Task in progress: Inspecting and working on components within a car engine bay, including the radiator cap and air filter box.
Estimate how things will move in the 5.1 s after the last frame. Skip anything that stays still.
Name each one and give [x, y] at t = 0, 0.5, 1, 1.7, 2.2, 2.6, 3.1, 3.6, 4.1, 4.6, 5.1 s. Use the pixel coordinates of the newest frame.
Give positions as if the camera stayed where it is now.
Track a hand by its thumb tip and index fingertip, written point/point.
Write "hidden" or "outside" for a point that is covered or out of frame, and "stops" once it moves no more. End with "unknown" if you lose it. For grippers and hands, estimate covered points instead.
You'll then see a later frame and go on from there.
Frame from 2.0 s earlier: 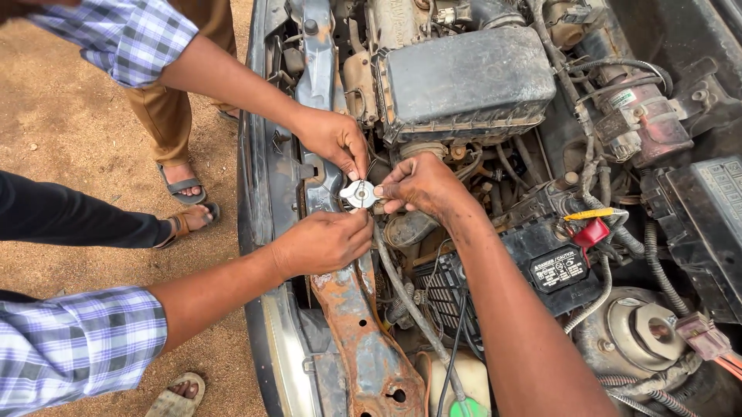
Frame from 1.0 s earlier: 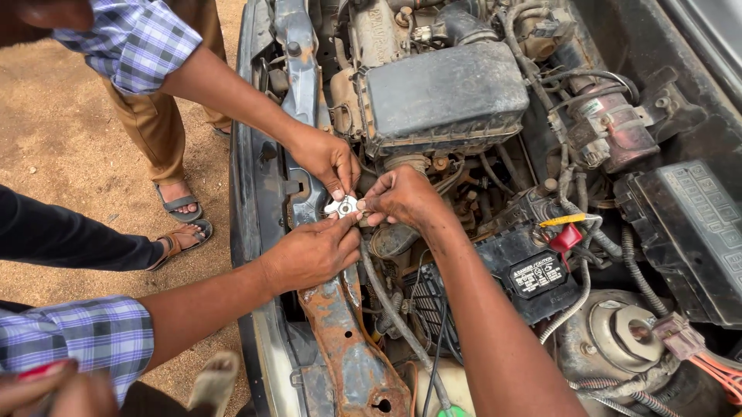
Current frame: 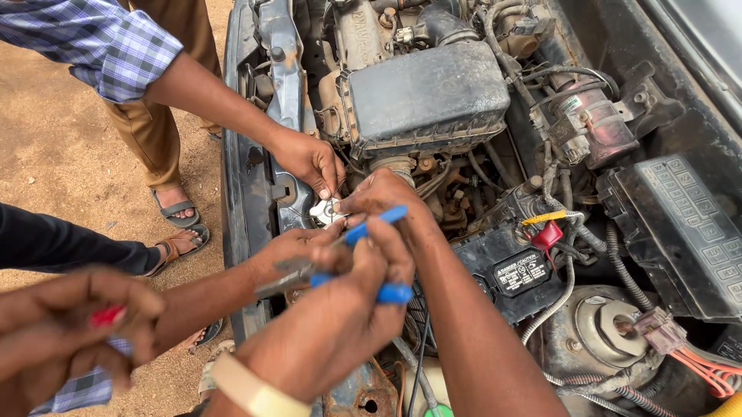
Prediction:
blue-handled pliers: [342, 262] [237, 274] [308, 241] [376, 149] [383, 164] [383, 163] [355, 113] [344, 135] [329, 142] [331, 142] [325, 140]
left hand: [335, 241]/[317, 250] [265, 263]/[306, 216] [308, 226]/[314, 219] [357, 177]/[381, 175] [390, 193]/[380, 189] [393, 176]/[378, 185] [331, 106]/[363, 93] [338, 173]/[356, 180] [323, 159]/[327, 172] [323, 162]/[332, 182] [299, 147]/[318, 152]
right hand: [343, 204]/[349, 209] [338, 218]/[348, 220] [346, 211]/[351, 214] [382, 139]/[375, 133] [404, 157]/[379, 136] [398, 153]/[400, 144] [318, 175]/[330, 184] [327, 168]/[337, 167] [327, 176]/[342, 174] [333, 154]/[340, 176] [330, 170]/[338, 173]

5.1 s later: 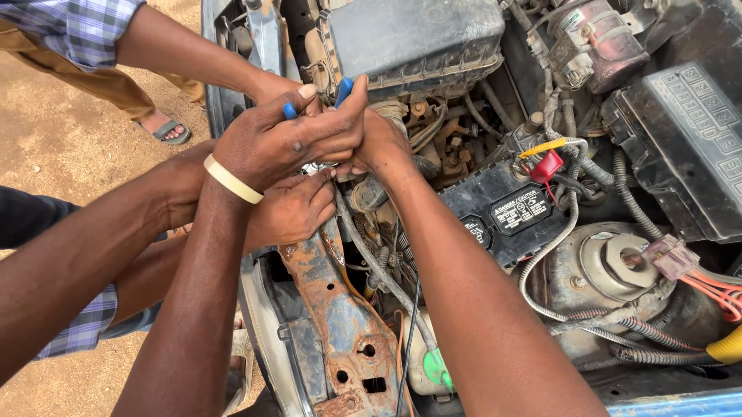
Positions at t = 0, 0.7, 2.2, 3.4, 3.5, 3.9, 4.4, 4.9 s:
blue-handled pliers: [319, 104] [344, 113] [288, 103] [278, 94] [271, 94] [281, 81] hidden hidden
left hand: [294, 116]/[314, 120] [322, 96]/[355, 121] [315, 155]/[329, 144] [292, 171]/[300, 149] [298, 163]/[301, 144] [311, 155]/[307, 127] [307, 141]/[304, 137] [288, 151]/[298, 137]
right hand: [327, 138]/[336, 141] [334, 119]/[341, 139] [336, 156]/[344, 156] [342, 163]/[350, 159] [345, 159]/[348, 154] [342, 163]/[347, 163] [348, 170]/[350, 162] [256, 46]/[279, 107]

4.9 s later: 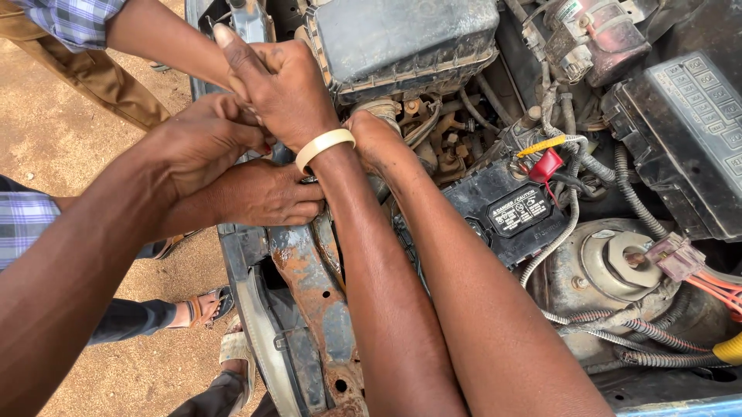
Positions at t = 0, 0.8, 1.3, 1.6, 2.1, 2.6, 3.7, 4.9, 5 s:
blue-handled pliers: hidden [256, 95] [270, 92] [268, 87] [265, 81] [235, 105] hidden [231, 85] [237, 86]
left hand: [269, 146]/[277, 131] [307, 124]/[321, 86] [321, 109]/[322, 113] [287, 57]/[330, 63] [279, 67]/[322, 96] [243, 108]/[288, 91] [301, 121]/[308, 112] [267, 166]/[270, 179] [196, 357]/[207, 355]
right hand: [221, 36]/[254, 101] [231, 50]/[256, 109] [229, 52]/[257, 74] [321, 134]/[328, 151] [329, 145]/[329, 153] [325, 137]/[321, 148] [328, 133]/[320, 147] [307, 167]/[308, 170] [312, 165]/[315, 169]

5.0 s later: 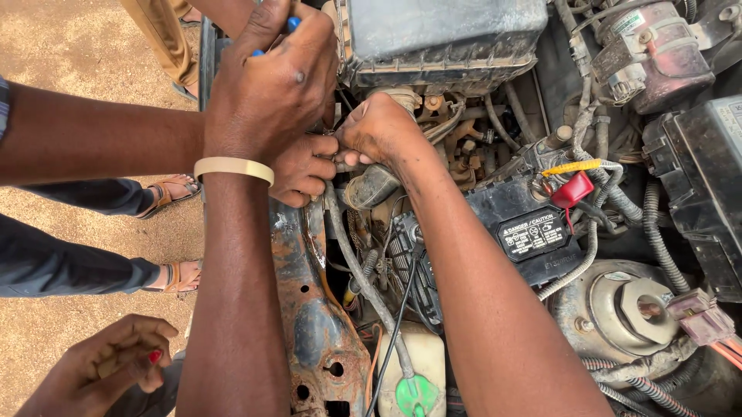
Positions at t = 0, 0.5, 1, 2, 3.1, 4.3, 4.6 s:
blue-handled pliers: [276, 39] [286, 53] [322, 59] [329, 73] [375, 60] hidden hidden
left hand: [179, 319]/[190, 319] [163, 372]/[178, 349] [184, 366]/[194, 357] [295, 232]/[306, 201] [357, 44]/[376, 54] [313, 138]/[337, 152] [308, 139]/[335, 152]
right hand: [339, 142]/[341, 146] [337, 138]/[344, 142] [347, 134]/[349, 139] [352, 150]/[350, 150] [351, 137]/[355, 142] [360, 136]/[366, 142] [359, 142]/[371, 147]

